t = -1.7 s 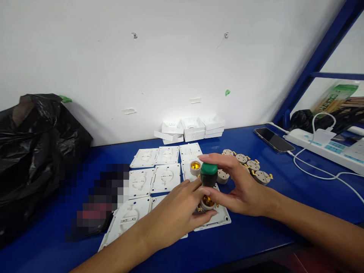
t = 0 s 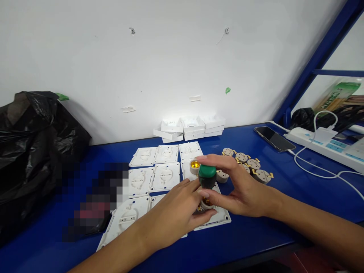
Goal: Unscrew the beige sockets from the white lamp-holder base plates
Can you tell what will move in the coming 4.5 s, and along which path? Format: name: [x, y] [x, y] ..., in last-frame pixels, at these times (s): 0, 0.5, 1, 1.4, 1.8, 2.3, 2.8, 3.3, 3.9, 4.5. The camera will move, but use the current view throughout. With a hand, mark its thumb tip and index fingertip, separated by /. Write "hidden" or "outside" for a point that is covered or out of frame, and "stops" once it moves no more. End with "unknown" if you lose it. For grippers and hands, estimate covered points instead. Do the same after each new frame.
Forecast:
right hand: [204, 198]/[198, 161] [204, 197]/[196, 162] [203, 199]/[193, 163] [203, 199]/[193, 165] stops

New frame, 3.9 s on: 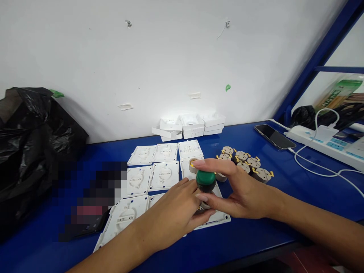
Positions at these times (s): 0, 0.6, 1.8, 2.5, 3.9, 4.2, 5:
green and black screwdriver: [206, 181] [206, 181] [212, 171] [212, 166] [230, 156] [238, 150] [230, 149]
small metal screw: hidden hidden hidden hidden hidden [230, 196] [209, 191]
left hand: [213, 210]/[214, 209] [214, 210]/[212, 207] [215, 213]/[213, 200] [214, 213]/[213, 193] [215, 214]/[211, 202] [219, 214]/[213, 198] [214, 193]/[216, 194]
right hand: [203, 200]/[190, 165] [202, 199]/[190, 165] [205, 188]/[205, 154] [205, 185]/[202, 152] [218, 159]/[215, 148] [229, 141]/[233, 127] [229, 137]/[234, 126]

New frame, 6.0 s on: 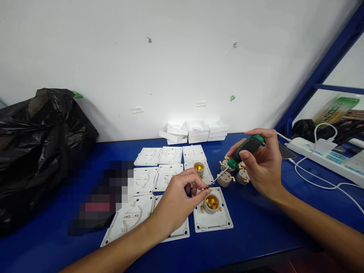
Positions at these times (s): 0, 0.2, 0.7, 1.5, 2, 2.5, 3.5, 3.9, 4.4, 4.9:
green and black screwdriver: [240, 155] [242, 159] [253, 157] [252, 156] [253, 158] [255, 155] [240, 171] [242, 170] [249, 157] [240, 158]
beige socket with brass insert: [211, 203] [211, 203] [211, 203] [211, 203] [211, 203] [211, 203] [214, 210] [215, 210] stops
white lamp-holder base plate: [212, 212] [212, 212] [212, 212] [212, 212] [212, 212] [213, 212] [215, 219] [215, 219] stops
small metal screw: [206, 187] [206, 187] [209, 185] [213, 189] [213, 188] [216, 186] hidden hidden hidden hidden
left hand: [212, 189]/[206, 196] [210, 187]/[206, 193] [222, 203]/[214, 183] [216, 191]/[216, 192] [216, 189]/[216, 192] [223, 217]/[219, 188] [222, 228]/[215, 207] [222, 226]/[215, 207] [219, 220]/[222, 206] [219, 221]/[221, 206]
right hand: [239, 149]/[248, 137] [238, 159]/[252, 142] [255, 154]/[268, 137] [254, 152]/[262, 135] [254, 154]/[263, 136] [259, 153]/[267, 133] [234, 175]/[238, 152] [237, 174]/[242, 152] [237, 157]/[246, 140] [228, 157]/[230, 143]

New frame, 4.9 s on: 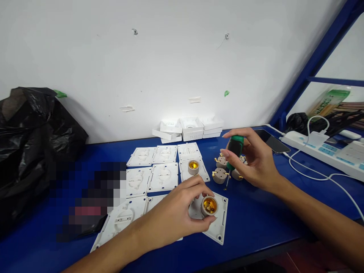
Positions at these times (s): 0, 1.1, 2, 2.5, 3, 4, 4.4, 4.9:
green and black screwdriver: [234, 155] [233, 174] [231, 176] [232, 176] [227, 177] [221, 173] [227, 176] [228, 176]
left hand: [214, 220]/[216, 205] [219, 228]/[213, 208] [222, 231]/[211, 205] [225, 230]/[209, 208] [218, 225]/[215, 210] [222, 224]/[210, 204] [221, 223]/[209, 205] [220, 222]/[209, 203]
right hand: [221, 154]/[223, 140] [222, 183]/[226, 156] [220, 192]/[225, 159] [219, 193]/[227, 158] [220, 192]/[222, 154] [215, 192]/[220, 153] [218, 191]/[222, 157] [219, 187]/[222, 153]

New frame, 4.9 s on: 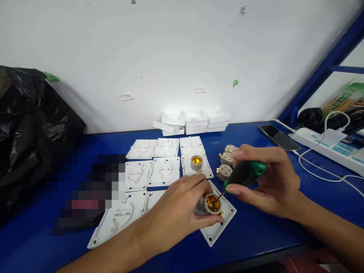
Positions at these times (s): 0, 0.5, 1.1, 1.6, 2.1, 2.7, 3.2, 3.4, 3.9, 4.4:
green and black screwdriver: [240, 177] [242, 177] [235, 172] [227, 170] [228, 171] [233, 171] [227, 170] [235, 170] [234, 170] [239, 170]
right hand: [226, 187]/[237, 151] [228, 196]/[233, 156] [225, 187]/[244, 150] [225, 183]/[228, 147] [225, 181]/[228, 147] [222, 185]/[226, 143] [225, 181]/[223, 150] [219, 191]/[233, 152] [223, 184]/[238, 150] [218, 182]/[247, 148]

